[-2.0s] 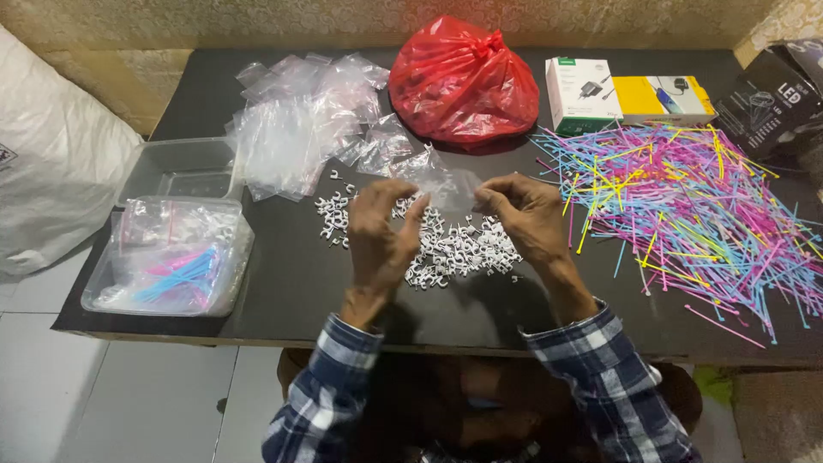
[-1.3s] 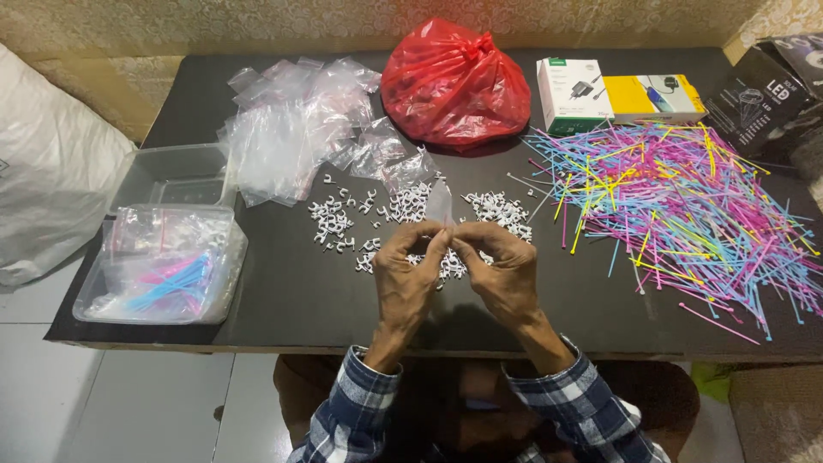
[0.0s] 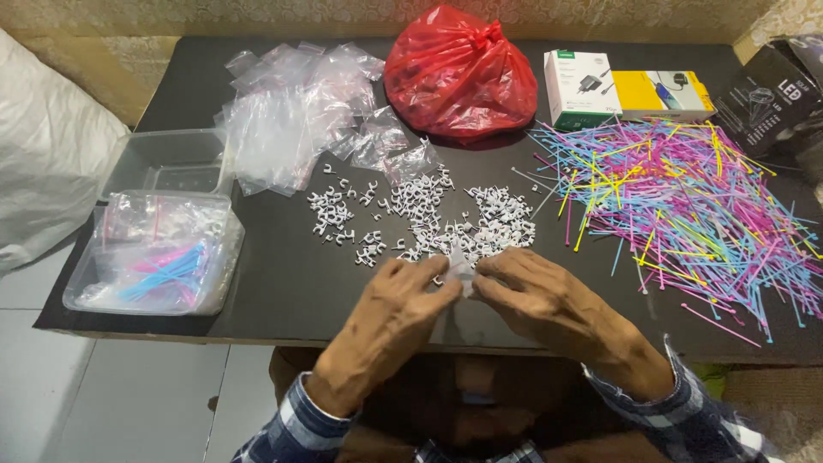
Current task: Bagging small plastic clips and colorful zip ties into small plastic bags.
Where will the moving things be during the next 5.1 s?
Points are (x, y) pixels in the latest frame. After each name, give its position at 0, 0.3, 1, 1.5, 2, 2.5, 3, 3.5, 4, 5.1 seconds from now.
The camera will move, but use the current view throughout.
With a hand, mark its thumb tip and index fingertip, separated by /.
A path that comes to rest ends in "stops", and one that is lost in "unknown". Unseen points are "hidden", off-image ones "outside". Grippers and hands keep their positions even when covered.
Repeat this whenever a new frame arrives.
small clear zip bag: (460, 274) (457, 281) (351, 274) (298, 265) (320, 237) (363, 220) (382, 205) (399, 215) (402, 207) (321, 207)
left hand: (428, 290)/(456, 283) (439, 307)/(446, 294) (349, 288)/(348, 287) (309, 279)/(295, 288) (324, 239)/(304, 246) (362, 227)/(348, 243) (380, 219)/(372, 224) (400, 227)/(394, 222) (399, 225)/(399, 222) (324, 221)/(313, 216)
right hand: (482, 288)/(476, 284) (490, 301)/(465, 288) (374, 231)/(369, 209) (299, 218)/(310, 191) (387, 222)/(397, 225) (448, 211)/(435, 208) (459, 196)/(450, 184) (412, 205)/(400, 207) (411, 212)/(403, 197) (376, 208)/(376, 208)

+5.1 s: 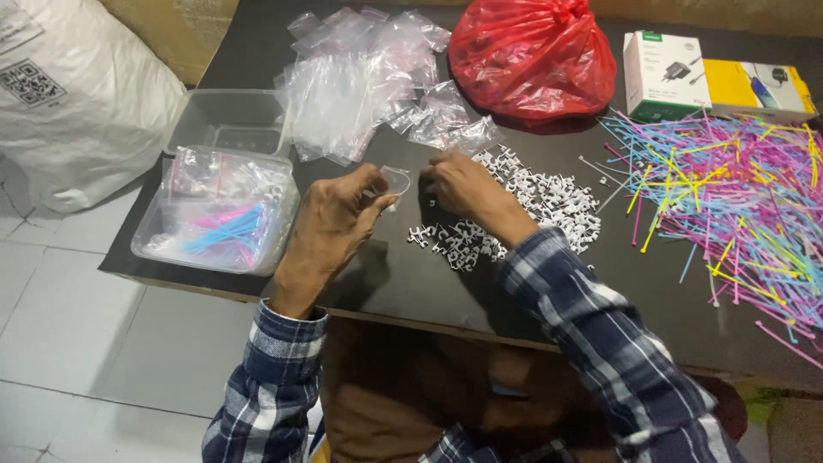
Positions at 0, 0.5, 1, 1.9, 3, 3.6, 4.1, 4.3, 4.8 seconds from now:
small clear zip bag: (393, 184) (431, 184) (449, 194) (447, 189) (443, 191) (439, 191) (448, 192) (453, 193) (448, 185)
left hand: (394, 198)/(385, 193) (431, 199)/(424, 193) (447, 203)/(442, 197) (445, 202)/(441, 195) (442, 205)/(433, 193) (439, 207)/(428, 194) (449, 206)/(438, 194) (453, 205)/(444, 192) (449, 194)/(440, 185)
right hand: (432, 190)/(431, 190) (480, 195)/(466, 189) (472, 198)/(459, 188) (496, 184)/(489, 176) (471, 185)/(461, 176) (488, 188)/(479, 186) (491, 170)/(488, 162) (471, 186)/(465, 175) (465, 163)/(460, 161)

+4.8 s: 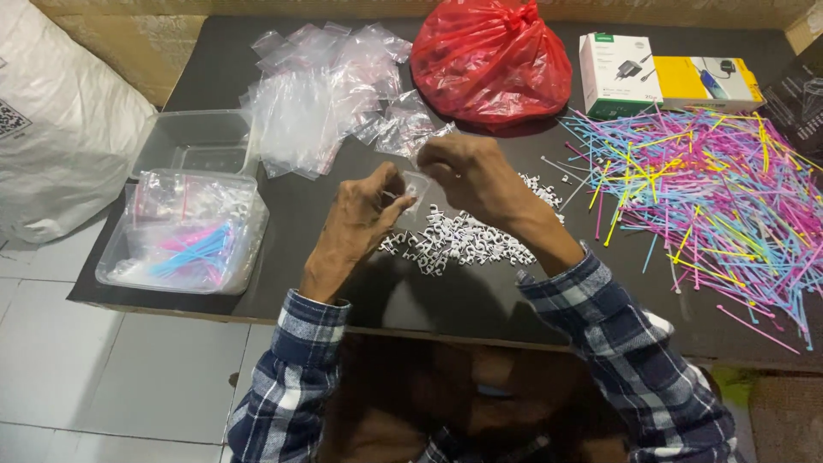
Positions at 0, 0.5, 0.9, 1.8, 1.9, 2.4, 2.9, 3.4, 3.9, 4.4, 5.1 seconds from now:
small clear zip bag: (411, 193) (397, 196) (393, 195) (399, 199) (399, 199) (398, 191) (388, 191) (397, 197) (407, 197) (385, 194) (378, 199)
left hand: (413, 201)/(403, 193) (399, 208)/(387, 200) (394, 207)/(382, 200) (400, 209)/(389, 199) (401, 208)/(391, 199) (397, 207)/(387, 199) (388, 203)/(377, 197) (400, 208)/(389, 198) (407, 205)/(401, 194) (388, 202)/(374, 196) (381, 210)/(367, 203)
right hand: (427, 170)/(422, 169) (437, 170)/(439, 166) (454, 176)/(457, 171) (459, 180)/(458, 172) (454, 173)/(457, 172) (445, 191)/(444, 193) (441, 199)/(431, 202) (454, 196)/(443, 195) (415, 177)/(400, 166) (441, 193)/(431, 188) (418, 198)/(416, 193)

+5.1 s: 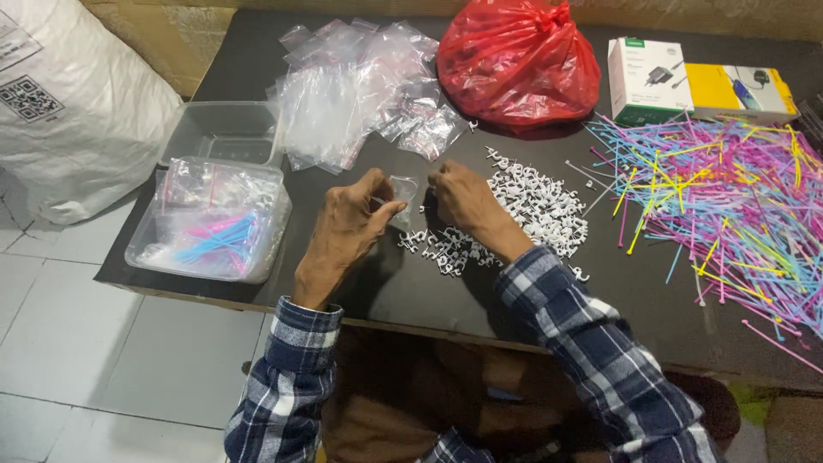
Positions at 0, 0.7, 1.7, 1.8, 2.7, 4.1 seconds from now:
small clear zip bag: (403, 198) (427, 198) (343, 187) (335, 187) (376, 194) (372, 201)
left hand: (405, 209)/(391, 201) (429, 207)/(419, 196) (351, 195)/(333, 192) (341, 197)/(324, 194) (375, 202)/(363, 197) (375, 209)/(361, 204)
right hand: (437, 199)/(436, 194) (433, 181)/(433, 164) (397, 211)/(387, 210) (372, 208)/(365, 207) (411, 181)/(402, 169) (433, 221)/(427, 220)

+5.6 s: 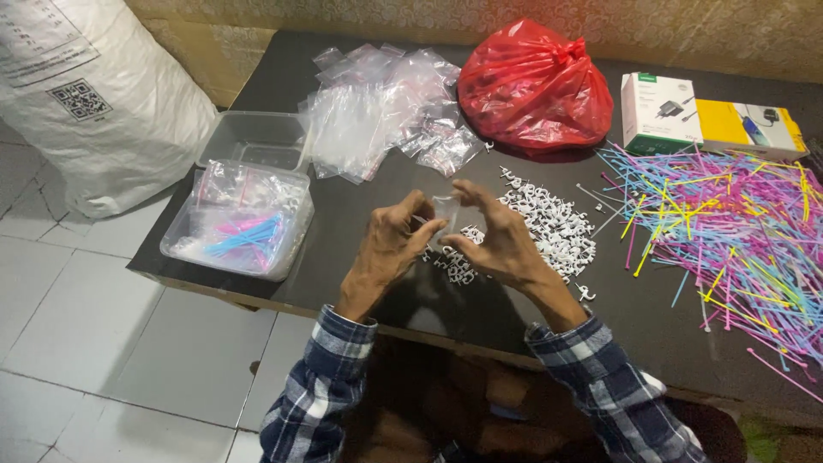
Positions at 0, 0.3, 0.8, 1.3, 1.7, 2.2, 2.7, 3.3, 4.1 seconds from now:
small clear zip bag: (441, 220) (461, 217) (462, 218) (454, 210) (456, 209) (452, 208) (451, 205) (450, 210) (451, 217)
left hand: (446, 224)/(433, 219) (468, 223)/(453, 200) (460, 216)/(455, 210) (456, 210)/(447, 203) (455, 220)/(449, 212) (457, 219)/(449, 210) (451, 219)/(443, 210) (453, 218)/(446, 212) (450, 225)/(445, 217)
right hand: (444, 240)/(455, 181) (462, 225)/(464, 185) (471, 220)/(479, 172) (466, 219)/(470, 190) (467, 214)/(472, 189) (465, 220)/(469, 196) (466, 215)/(468, 198) (463, 222)/(466, 202) (463, 226)/(463, 206)

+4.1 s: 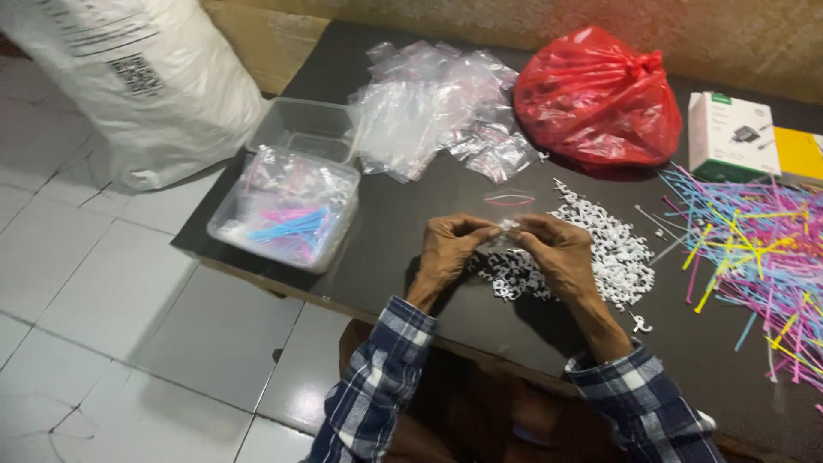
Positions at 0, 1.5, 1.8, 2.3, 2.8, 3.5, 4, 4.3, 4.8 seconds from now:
small clear zip bag: (507, 224) (249, 225) (224, 201) (273, 173) (270, 181) (297, 187) stops
larger clear plastic bag: hidden hidden hidden hidden hidden (388, 135) (388, 135) (393, 139) (426, 157)
left hand: (501, 232)/(496, 223) (252, 237)/(254, 238) (235, 211)/(236, 210) (271, 189)/(274, 192) (268, 191)/(245, 184) (278, 182)/(276, 171) (391, 190)/(394, 175) (395, 191)/(399, 174) (418, 186)/(411, 175)
right hand: (515, 234)/(516, 214) (308, 218)/(313, 202) (293, 184)/(305, 169) (309, 169)/(311, 159) (302, 182)/(302, 170) (379, 156)/(387, 142) (415, 177)/(412, 170) (421, 176)/(417, 161) (481, 143)/(473, 139)

